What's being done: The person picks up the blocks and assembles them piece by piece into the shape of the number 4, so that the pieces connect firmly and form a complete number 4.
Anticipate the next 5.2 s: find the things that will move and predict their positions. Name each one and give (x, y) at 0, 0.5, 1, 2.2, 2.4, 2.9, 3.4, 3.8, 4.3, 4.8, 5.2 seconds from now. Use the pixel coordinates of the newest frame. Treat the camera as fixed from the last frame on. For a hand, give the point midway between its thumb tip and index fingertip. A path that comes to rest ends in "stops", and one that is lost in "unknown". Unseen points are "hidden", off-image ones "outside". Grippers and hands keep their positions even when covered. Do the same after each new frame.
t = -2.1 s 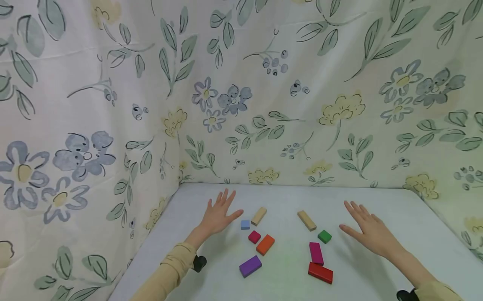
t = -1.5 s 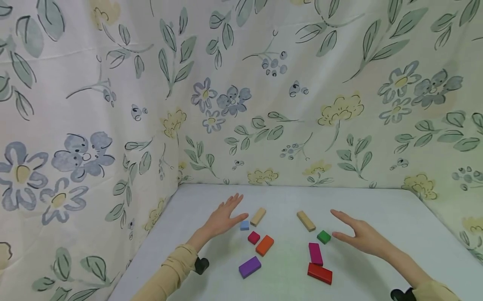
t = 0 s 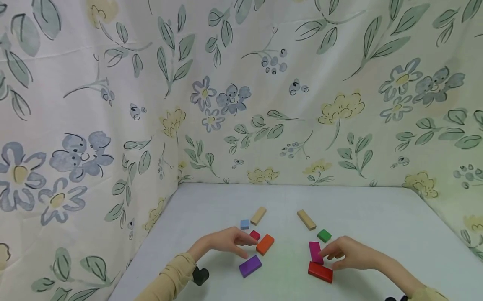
purple rectangular block: (251, 266) (251, 266) (251, 266) (250, 267) (252, 267) (260, 263) (269, 261) (278, 259) (285, 258) stops
left hand: (253, 252) (251, 261) (252, 264) (250, 266) (252, 266) (258, 263) (268, 262) (277, 259) (285, 260) stops
right hand: (323, 264) (327, 271) (320, 274) (313, 278) (313, 275) (313, 272) stops

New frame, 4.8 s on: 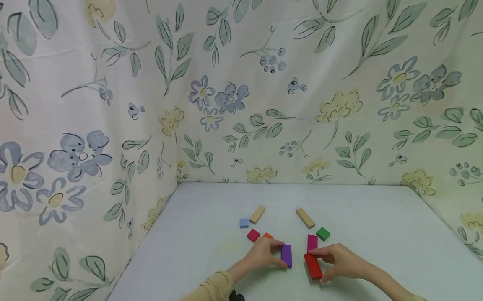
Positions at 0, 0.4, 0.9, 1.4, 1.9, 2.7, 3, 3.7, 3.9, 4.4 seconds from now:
red rectangular block: (313, 266) (312, 267) (312, 267) (311, 267) (310, 269) (300, 272) (296, 273) (293, 277) stops
left hand: (286, 258) (286, 258) (286, 257) (289, 256) (293, 264) stops

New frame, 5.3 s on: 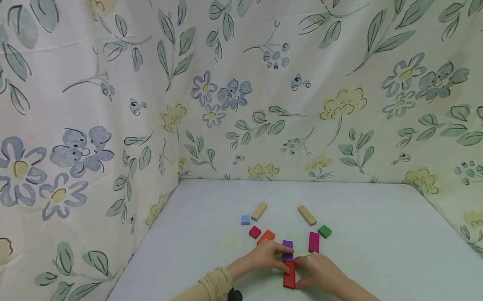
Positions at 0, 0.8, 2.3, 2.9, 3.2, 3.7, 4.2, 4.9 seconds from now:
right hand: (295, 279) (293, 276) (314, 243) (327, 238) (332, 234) (333, 232) (330, 234) (329, 235)

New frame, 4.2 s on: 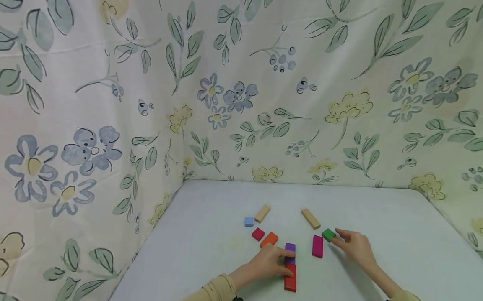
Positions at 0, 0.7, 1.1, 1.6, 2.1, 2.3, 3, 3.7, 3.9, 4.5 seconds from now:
small green square block: (328, 235) (328, 235) (328, 235) (332, 234) (330, 229) (328, 229) (314, 228) (302, 228) (297, 227) (292, 229)
right hand: (335, 237) (333, 238) (333, 239) (337, 238) (335, 234) (332, 234) (318, 232) (305, 230) (301, 230) (296, 231)

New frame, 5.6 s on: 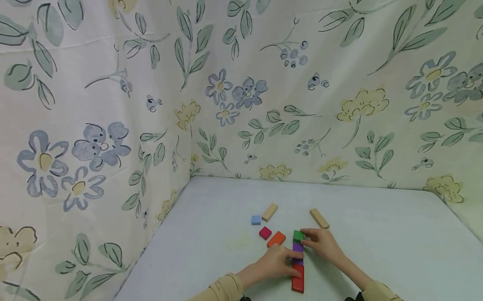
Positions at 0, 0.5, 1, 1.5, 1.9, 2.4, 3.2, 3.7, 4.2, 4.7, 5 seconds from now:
right hand: (302, 240) (301, 241) (301, 242) (300, 242) (301, 242) (300, 243) (304, 239) (313, 236) (324, 238) (332, 241) (332, 248)

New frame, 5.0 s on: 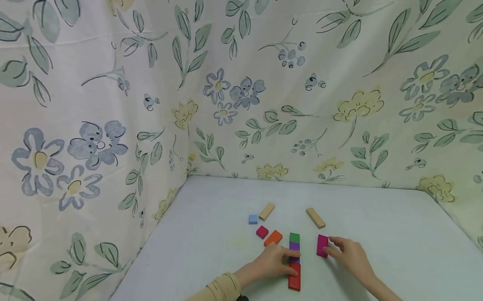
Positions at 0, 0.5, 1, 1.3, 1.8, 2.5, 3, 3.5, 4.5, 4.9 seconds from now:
magenta rectangular block: (322, 246) (322, 245) (318, 244) (319, 244) (322, 242) (324, 238) (320, 237) (316, 236) (311, 239) (311, 240)
right hand: (328, 247) (326, 250) (318, 248) (320, 250) (328, 250) (332, 244) (328, 241) (324, 239) (318, 241) (318, 243)

